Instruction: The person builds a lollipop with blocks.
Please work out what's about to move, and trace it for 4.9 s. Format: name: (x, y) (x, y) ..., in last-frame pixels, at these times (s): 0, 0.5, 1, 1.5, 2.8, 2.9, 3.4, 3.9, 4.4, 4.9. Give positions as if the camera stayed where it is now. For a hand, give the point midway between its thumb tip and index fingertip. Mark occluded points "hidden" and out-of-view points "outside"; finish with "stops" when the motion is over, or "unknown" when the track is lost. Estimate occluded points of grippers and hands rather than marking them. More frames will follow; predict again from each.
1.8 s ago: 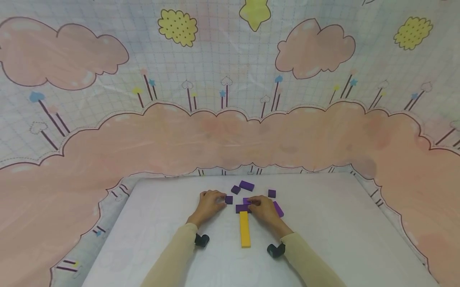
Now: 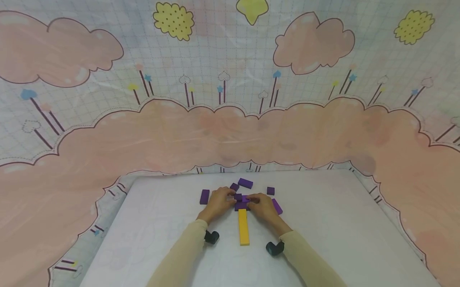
left hand: (231, 197) (231, 199) (231, 198) (227, 196) (228, 207) (229, 207) (236, 208) stops

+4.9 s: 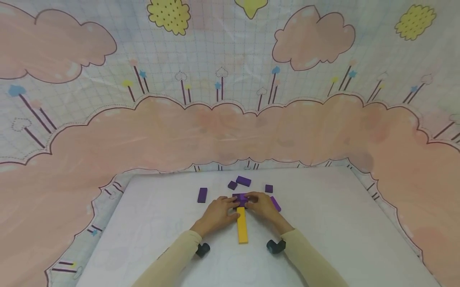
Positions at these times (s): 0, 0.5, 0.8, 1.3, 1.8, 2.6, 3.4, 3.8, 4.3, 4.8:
bright purple rectangular block: (276, 204) (276, 204) (276, 204) (276, 204) (276, 204) (274, 206) (272, 203) (272, 199) (264, 195) (258, 194)
right hand: (240, 200) (247, 198) (253, 196) (264, 197) (269, 202) (270, 204) (269, 202) (268, 198) (260, 195) (254, 194)

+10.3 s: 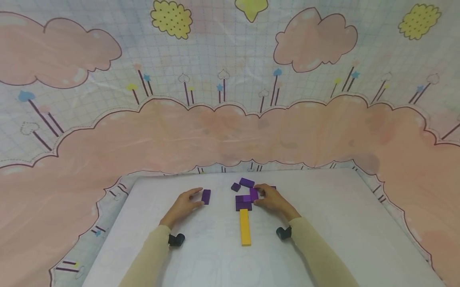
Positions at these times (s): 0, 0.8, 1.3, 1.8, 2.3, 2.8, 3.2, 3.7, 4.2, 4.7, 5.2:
dark purple rectangular block: (206, 197) (206, 198) (206, 198) (210, 198) (217, 199) (225, 197) (228, 197) stops
left hand: (199, 195) (201, 197) (201, 198) (206, 198) (214, 199) (221, 197) (224, 197) (227, 197) unknown

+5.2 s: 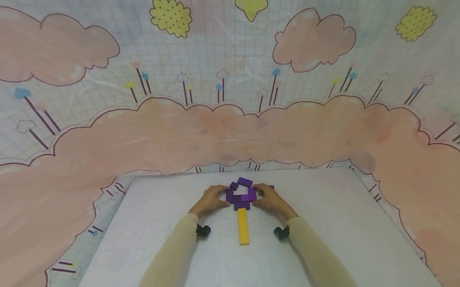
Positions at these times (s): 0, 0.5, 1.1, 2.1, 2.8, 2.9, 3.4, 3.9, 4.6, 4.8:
small dark purple square block: (271, 187) (271, 187) (271, 187) (270, 189) (271, 190) (271, 190) (268, 189) (259, 188) (249, 188) (247, 189)
right hand: (248, 195) (251, 194) (261, 188) (268, 188) (269, 189) (269, 189) (266, 187) (257, 186) (246, 186) (245, 186)

